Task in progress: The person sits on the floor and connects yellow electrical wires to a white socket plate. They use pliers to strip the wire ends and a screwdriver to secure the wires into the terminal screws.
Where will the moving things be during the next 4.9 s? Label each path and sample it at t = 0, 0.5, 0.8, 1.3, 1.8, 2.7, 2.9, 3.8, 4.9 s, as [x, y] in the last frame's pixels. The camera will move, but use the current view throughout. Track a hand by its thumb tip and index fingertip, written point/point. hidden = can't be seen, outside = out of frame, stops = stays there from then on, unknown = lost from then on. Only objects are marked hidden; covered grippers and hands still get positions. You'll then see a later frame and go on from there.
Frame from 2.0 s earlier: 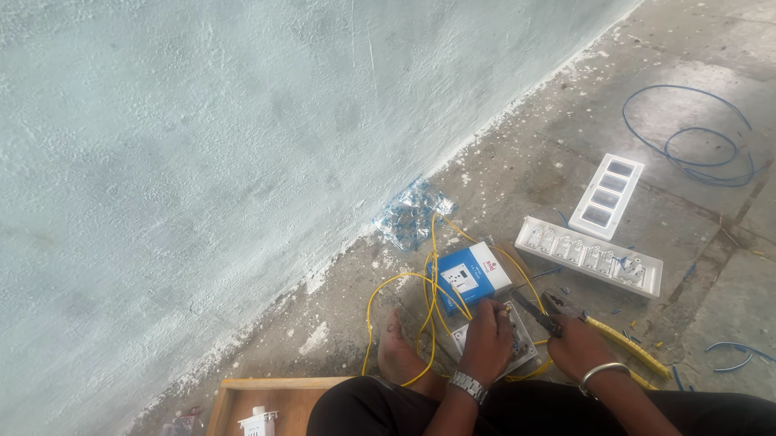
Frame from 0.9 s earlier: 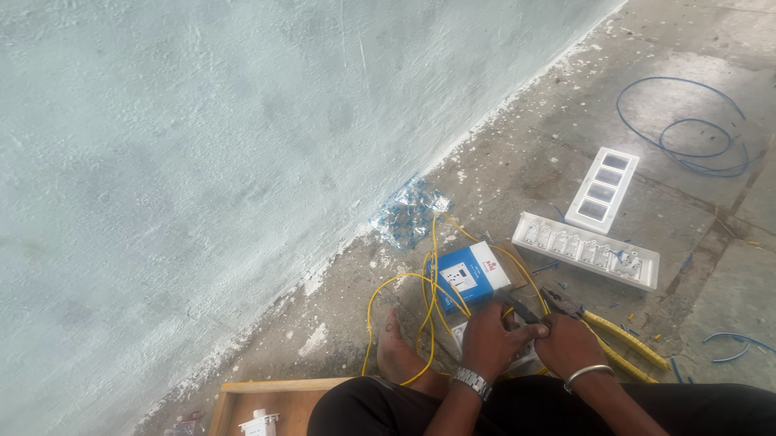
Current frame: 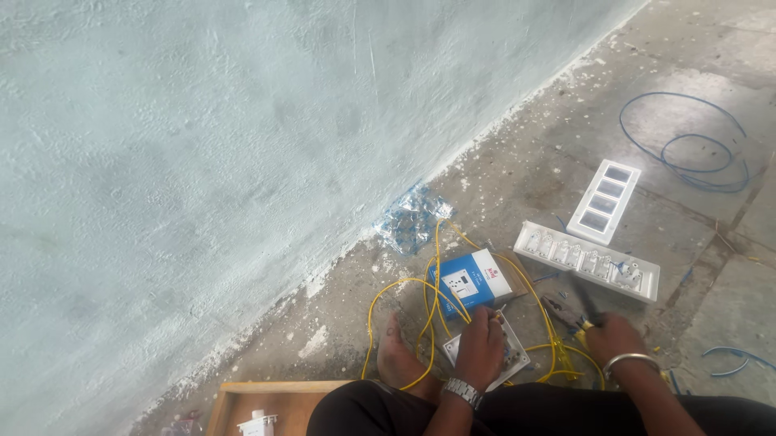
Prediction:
black-handled pliers: [590, 310] [541, 331] [542, 330] [620, 300] [603, 307] stops
left hand: [497, 317]/[496, 317] [511, 322]/[507, 321] [544, 342]/[516, 329] [501, 321]/[490, 319] [501, 317]/[503, 322] [508, 320]/[504, 326] [513, 325]/[506, 323] [512, 327]/[507, 328] [496, 338]/[499, 335]
right hand: [589, 329]/[593, 323] [553, 346]/[548, 332] [548, 343]/[550, 343] [611, 323]/[631, 322] [529, 330]/[526, 307] [525, 328]/[525, 322] [530, 326]/[537, 342] [526, 328]/[538, 346] [525, 339]/[518, 336]

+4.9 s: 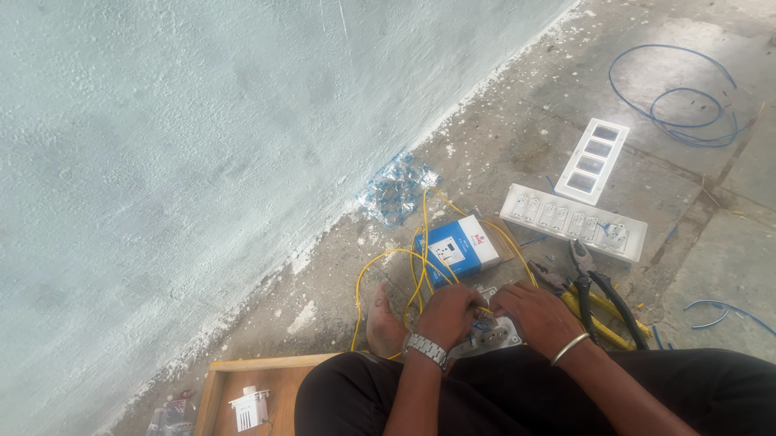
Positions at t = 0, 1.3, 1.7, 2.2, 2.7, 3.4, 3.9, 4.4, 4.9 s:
left hand: [476, 312]/[480, 308] [467, 296]/[463, 294] [466, 294]/[463, 290] [463, 305]/[467, 302] [463, 317]/[463, 316] stops
right hand: [505, 311]/[499, 308] [477, 319]/[482, 317] [480, 319]/[483, 312] [489, 322]/[497, 302] stops

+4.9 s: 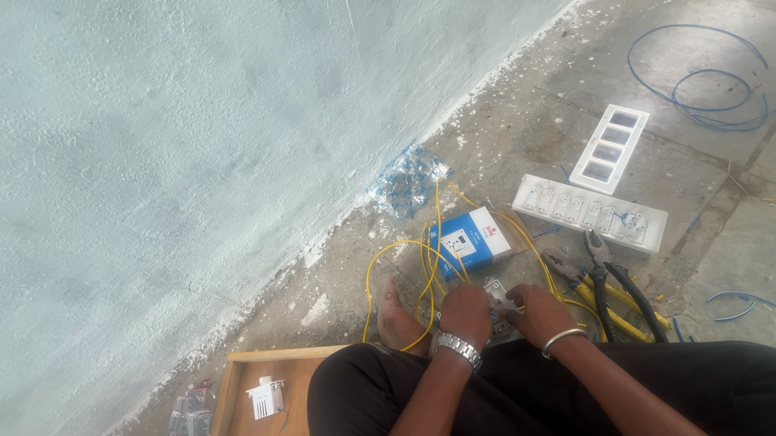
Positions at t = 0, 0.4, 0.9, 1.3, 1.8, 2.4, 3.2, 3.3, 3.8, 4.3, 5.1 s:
white square socket plate: [495, 314] [494, 311] [491, 312] [491, 312] [491, 313] [492, 312] [498, 318] [496, 316] [475, 292] stops
left hand: [479, 307]/[479, 306] [480, 306]/[481, 307] [479, 304]/[477, 306] [484, 303]/[482, 305] [487, 307]/[481, 306] [484, 308]/[479, 310] [506, 324]/[475, 293] [506, 322]/[473, 292] [491, 298]/[458, 279] [482, 299]/[455, 281] [481, 298]/[456, 282]
right hand: [505, 313]/[512, 297] [504, 313]/[511, 296] [504, 312]/[511, 297] [504, 313]/[510, 296] [505, 318]/[504, 312] [498, 327]/[488, 320] [531, 310]/[531, 298] [552, 304]/[560, 291] [565, 302]/[576, 296] [511, 318]/[512, 304] [508, 316]/[512, 303]

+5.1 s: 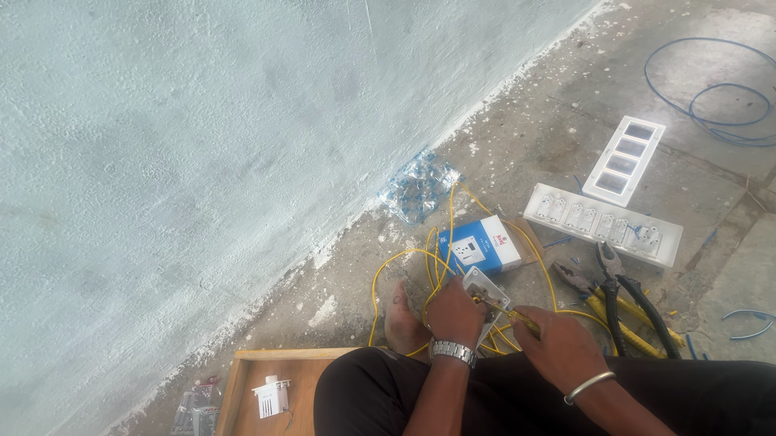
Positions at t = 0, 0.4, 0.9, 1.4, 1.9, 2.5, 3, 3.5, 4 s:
left hand: [488, 305]/[463, 288] [491, 304]/[462, 283] [498, 302]/[469, 286] [498, 303]/[475, 287] stops
right hand: [515, 324]/[520, 311] [515, 325]/[520, 312] [514, 324]/[533, 324] [518, 323]/[538, 327] [521, 320]/[540, 326] [517, 324]/[539, 319] [521, 330]/[523, 324] [524, 334]/[521, 319] [525, 325]/[521, 307]

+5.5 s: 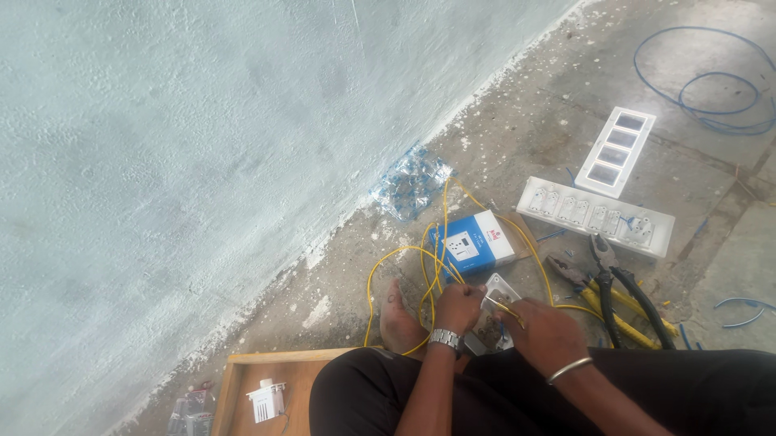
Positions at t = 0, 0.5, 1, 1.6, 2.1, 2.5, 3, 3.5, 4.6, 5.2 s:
yellow screwdriver: [512, 312] [521, 304] [520, 307] [519, 302] [533, 316] [531, 311] [532, 313] [524, 312] [536, 301] [526, 308]
left hand: [485, 286]/[479, 299] [482, 287]/[476, 294] [485, 293]/[480, 305] [484, 295]/[481, 305] [512, 319]/[482, 306] [509, 313]/[482, 304] [511, 312]/[482, 302] [509, 313]/[478, 302] [506, 304]/[482, 300] [504, 304]/[484, 300]
right hand: [498, 314]/[508, 312] [499, 310]/[527, 298] [496, 314]/[520, 315] [494, 317]/[526, 313] [540, 325]/[546, 313] [532, 317]/[537, 310] [534, 315]/[538, 312] [528, 306]/[534, 319] [538, 307]/[544, 305] [531, 306]/[543, 311]

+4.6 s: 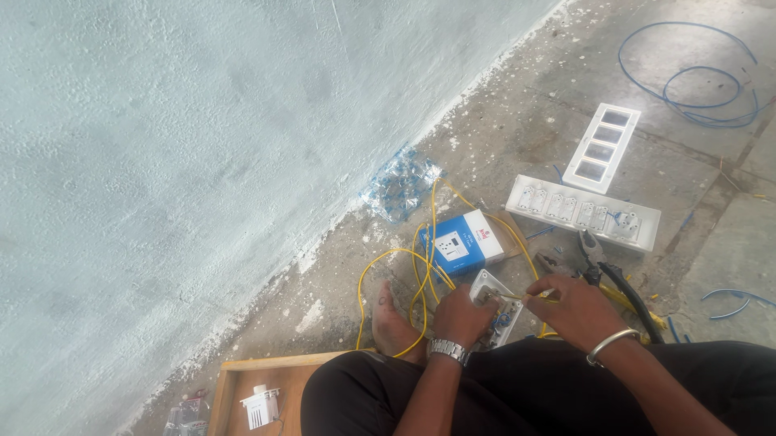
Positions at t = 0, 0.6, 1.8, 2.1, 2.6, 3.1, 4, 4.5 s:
yellow screwdriver: [529, 297] [519, 304] [516, 302] [523, 303] [541, 307] stops

